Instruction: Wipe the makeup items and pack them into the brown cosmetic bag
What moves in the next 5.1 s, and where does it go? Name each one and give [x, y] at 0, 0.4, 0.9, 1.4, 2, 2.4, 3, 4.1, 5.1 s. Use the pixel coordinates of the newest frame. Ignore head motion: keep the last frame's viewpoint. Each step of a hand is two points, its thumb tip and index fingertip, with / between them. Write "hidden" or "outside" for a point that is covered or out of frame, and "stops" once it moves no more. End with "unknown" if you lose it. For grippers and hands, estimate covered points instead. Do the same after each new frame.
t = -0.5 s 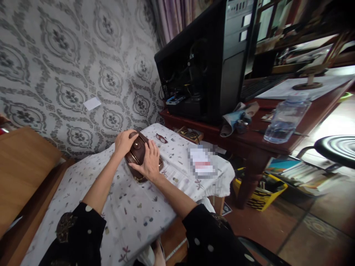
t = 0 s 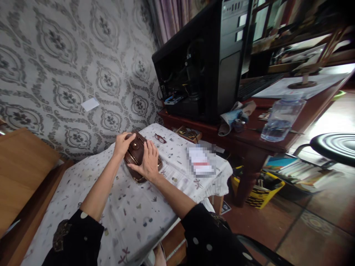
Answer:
left hand: [134, 134]/[134, 138] [125, 142]/[125, 144] [125, 146]/[124, 150] [136, 140]/[136, 136] [139, 138]/[138, 143] [127, 146]/[126, 149] [128, 147]/[127, 151] [136, 145]/[137, 142] [141, 140]/[138, 145]
right hand: [127, 164]/[144, 142] [128, 163]/[143, 142] [129, 163]/[143, 142] [139, 154]/[148, 141] [138, 154]/[147, 141] [132, 162]/[148, 144] [132, 160]/[148, 144] [151, 152]/[152, 143] [149, 152]/[152, 144]

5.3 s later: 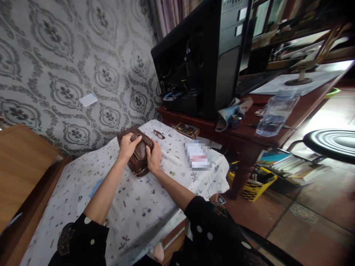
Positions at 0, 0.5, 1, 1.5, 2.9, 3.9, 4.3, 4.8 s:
left hand: [140, 136]/[137, 141] [142, 153]/[144, 138] [140, 152]/[144, 139] [140, 153]/[143, 139] [141, 139]/[141, 139] [127, 148]/[128, 149] [131, 152]/[132, 155] [132, 157]/[135, 156]
right hand: [148, 146]/[151, 139] [149, 146]/[150, 139] [149, 145]/[151, 140] [146, 151]/[152, 141] [145, 151]/[151, 142] [139, 156]/[151, 141] stops

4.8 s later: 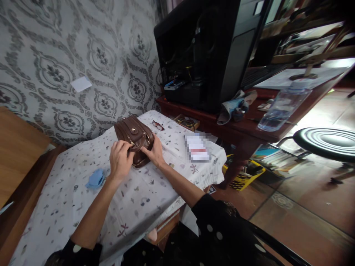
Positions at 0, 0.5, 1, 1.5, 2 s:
left hand: [131, 148]/[134, 147] [144, 137]/[145, 134] [145, 136]/[145, 136] [137, 144]/[138, 140] [131, 149]/[134, 151]

